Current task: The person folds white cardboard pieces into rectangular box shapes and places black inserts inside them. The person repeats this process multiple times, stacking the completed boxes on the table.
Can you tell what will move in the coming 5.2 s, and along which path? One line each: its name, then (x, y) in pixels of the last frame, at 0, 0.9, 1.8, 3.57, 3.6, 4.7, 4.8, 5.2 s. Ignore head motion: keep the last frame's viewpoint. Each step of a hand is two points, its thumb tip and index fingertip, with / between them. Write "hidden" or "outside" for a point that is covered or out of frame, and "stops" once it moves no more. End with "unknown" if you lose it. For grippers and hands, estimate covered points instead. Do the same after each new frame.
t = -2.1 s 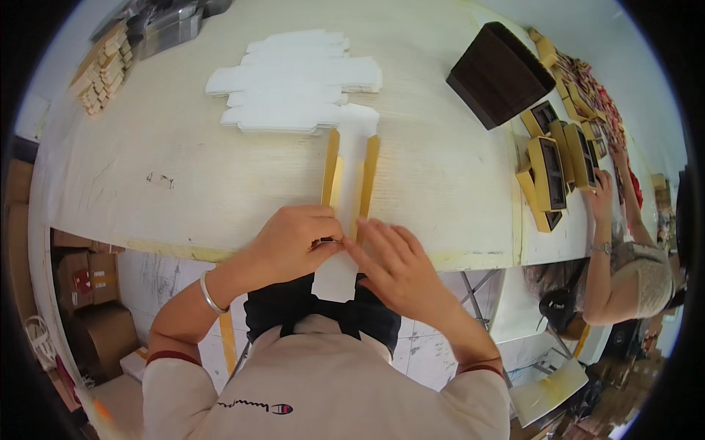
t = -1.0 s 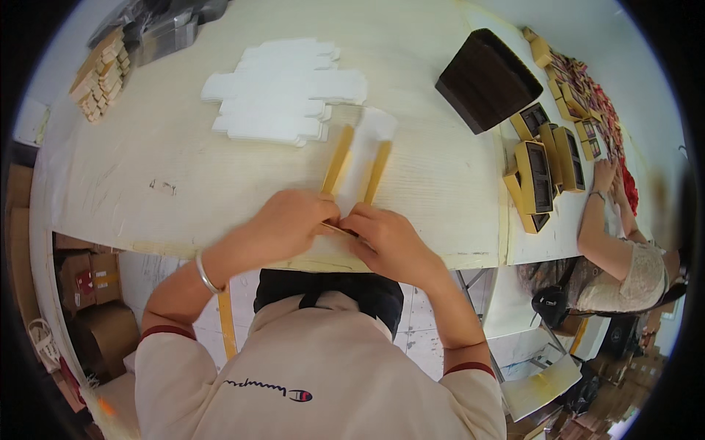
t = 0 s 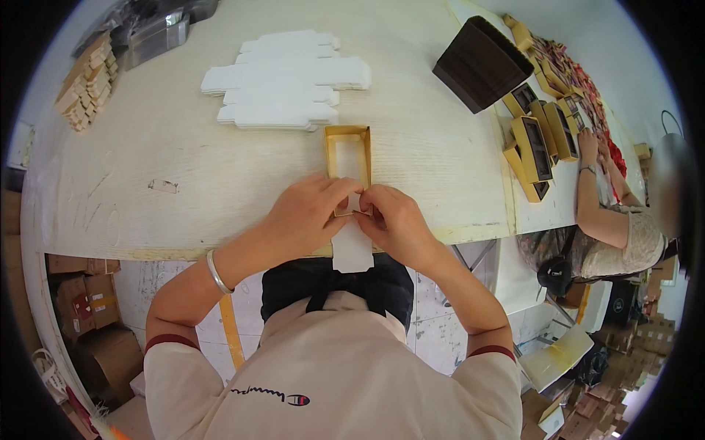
white and gold cardboard box: (349, 170) (357, 171) (369, 163) (352, 192) (352, 191) (506, 142) stops
black plastic insert: hidden hidden hidden (365, 176) (365, 175) (518, 137) stops
white and gold cardboard box: (285, 78) (285, 78) (285, 78) (285, 78) (285, 78) (280, 80) (278, 79) (349, 177)
left hand: (350, 220)/(344, 214) (354, 218)/(356, 194) (344, 220)/(329, 203) (366, 221)/(382, 151) (366, 221)/(382, 150) (265, 125)/(272, 116) (260, 125)/(268, 118) (347, 228)/(346, 216)
right hand: (360, 219)/(367, 211) (372, 217)/(376, 196) (360, 235)/(344, 200) (395, 216)/(389, 189) (392, 219)/(386, 191) (479, 160)/(492, 137) (442, 166)/(451, 139) (398, 229)/(409, 212)

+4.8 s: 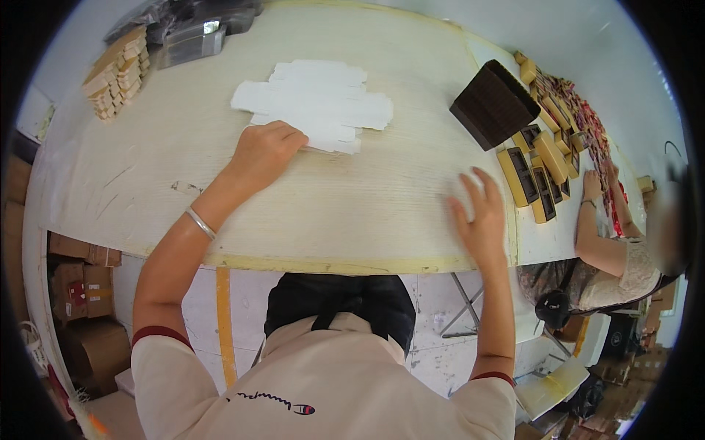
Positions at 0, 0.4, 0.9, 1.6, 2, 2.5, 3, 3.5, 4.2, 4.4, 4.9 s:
white and gold cardboard box: (312, 104) (372, 203) (367, 222) (373, 219) (379, 253) (380, 228) (380, 235) (391, 221) (393, 215) (390, 214) (393, 209)
left hand: (291, 146)/(299, 140) (364, 250)/(365, 239) (349, 284)/(360, 261) (356, 243)/(354, 235) (354, 238)/(354, 232) (371, 211)/(375, 214) (370, 246)/(371, 236) (369, 252)/(382, 223) (383, 260)/(383, 252) (376, 260)/(373, 255) (376, 259)/(387, 231)
right hand: (453, 200)/(464, 176) (410, 255)/(423, 239) (385, 285)/(385, 264) (387, 248)/(387, 229) (408, 298)/(407, 258) (390, 250)/(399, 235) (385, 260)/(389, 254) (380, 271)/(378, 249) (392, 263)/(396, 247) (402, 280)/(394, 254) (395, 258)/(403, 238)

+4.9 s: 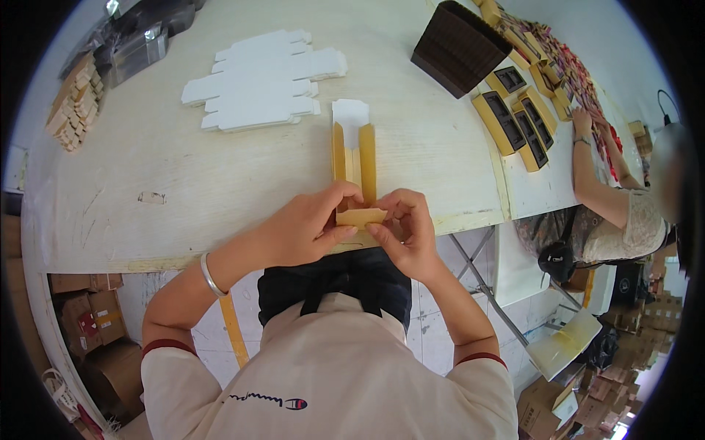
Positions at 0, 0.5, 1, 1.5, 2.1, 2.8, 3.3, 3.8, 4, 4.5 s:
white and gold cardboard box: (354, 176) (350, 163) (357, 169) (355, 166) (341, 175) (338, 189) (344, 189) (349, 185) (356, 181) (370, 169)
left hand: (348, 233)/(355, 201) (351, 210)/(358, 185) (344, 218)/(342, 209) (340, 195)/(344, 177) (344, 222)/(344, 216) (341, 242)/(340, 238) (345, 230)/(344, 199) (340, 234)/(335, 227) (329, 233)/(322, 223) (327, 211)/(335, 199)
right hand: (371, 229)/(374, 206) (372, 226)/(362, 200) (363, 221)/(357, 206) (361, 220)/(360, 203) (358, 227)/(372, 218) (373, 258)/(363, 253) (358, 236)/(363, 222) (361, 238)/(352, 226) (363, 226)/(357, 213) (492, 47)/(496, 37)

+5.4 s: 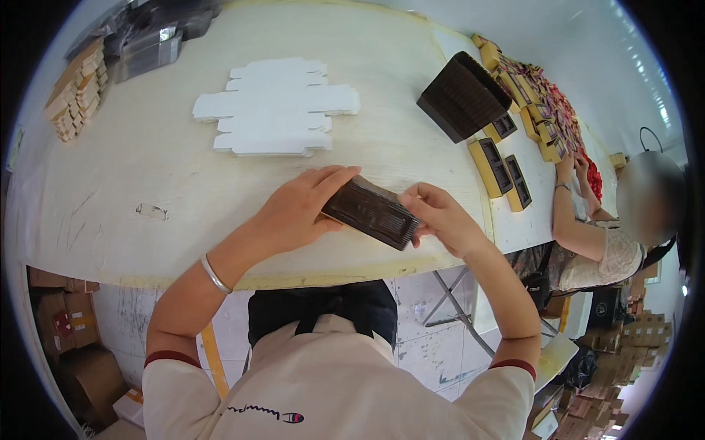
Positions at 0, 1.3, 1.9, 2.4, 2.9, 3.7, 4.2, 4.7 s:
white and gold cardboard box: (344, 218) (369, 225) (414, 244) (528, 187) (528, 187) hidden hidden hidden
black plastic insert: (371, 212) (383, 202) (425, 233) (536, 178) (536, 178) hidden hidden hidden
white and gold cardboard box: (275, 106) (275, 106) (275, 106) (276, 106) (347, 197) (355, 221) (372, 236) (353, 230)
left hand: (339, 225)/(356, 169) (360, 242)/(377, 179) (341, 232)/(347, 174) (252, 156)/(259, 141) (320, 245)/(328, 241) (341, 260)/(334, 252) (346, 245)/(346, 228) (347, 213)/(353, 213)
right hand: (401, 195)/(399, 206) (387, 236)/(381, 213) (377, 274)/(374, 242) (517, 173)/(532, 154) (379, 251)/(378, 234) (377, 261)/(379, 262) (381, 295)/(377, 258) (383, 251)/(383, 239)

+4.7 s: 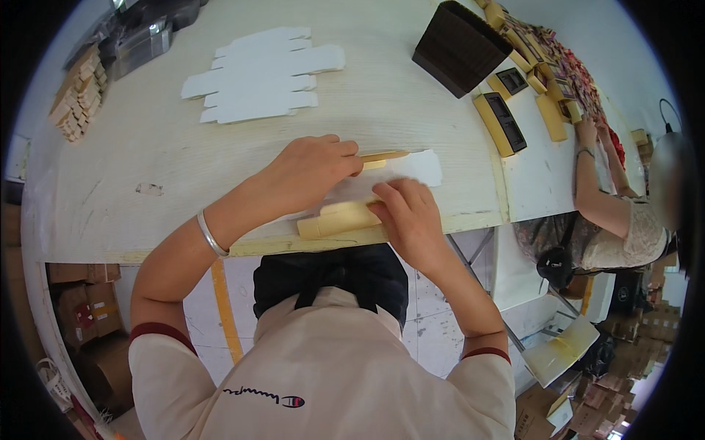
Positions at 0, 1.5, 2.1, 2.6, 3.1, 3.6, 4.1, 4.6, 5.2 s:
white and gold cardboard box: (347, 192) (350, 186) (339, 182) (341, 167) (342, 159) (358, 159) (345, 186) (340, 173) (338, 178)
left hand: (339, 174)/(346, 174) (325, 257)/(338, 214) (342, 227)/(334, 222) (338, 224)/(345, 188) (330, 211)/(330, 204) (324, 193)/(332, 170) (313, 234)/(324, 214) (330, 217)/(332, 216) (337, 222)/(340, 197)
right hand: (380, 214)/(380, 202) (357, 239)/(368, 230) (368, 253)/(344, 214) (359, 217)/(375, 187) (352, 216)/(348, 205) (370, 210)/(363, 191) (372, 231)/(363, 215) (360, 244)/(349, 220) (353, 226)/(362, 211)

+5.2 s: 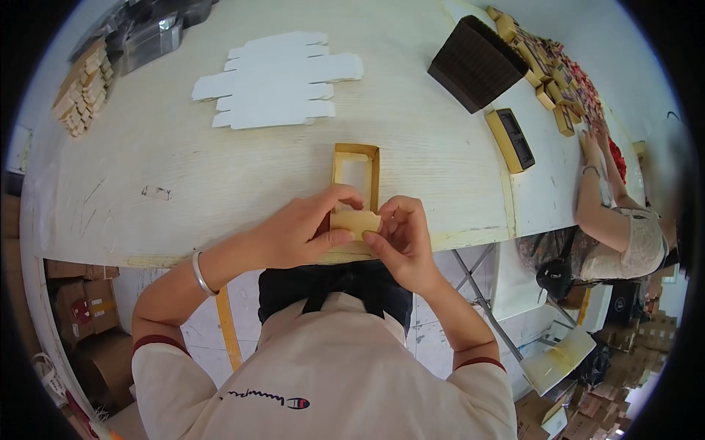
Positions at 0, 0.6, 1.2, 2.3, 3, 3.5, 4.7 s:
white and gold cardboard box: (356, 190) (351, 182) (369, 183) (342, 191) (352, 209) (346, 209) (521, 148)
black plastic insert: hidden hidden hidden (397, 200) (368, 197) (363, 203) (533, 142)
left hand: (353, 235)/(355, 209) (343, 245)/(342, 230) (341, 215)/(353, 154) (343, 215)/(364, 158) (359, 236)/(379, 157) (348, 239)/(393, 173) unknown
right hand: (367, 238)/(378, 224) (364, 236)/(360, 231) (508, 77)/(515, 66) (448, 174)/(425, 191) (405, 231)/(389, 215) (401, 236)/(382, 216) (388, 148)/(387, 115)

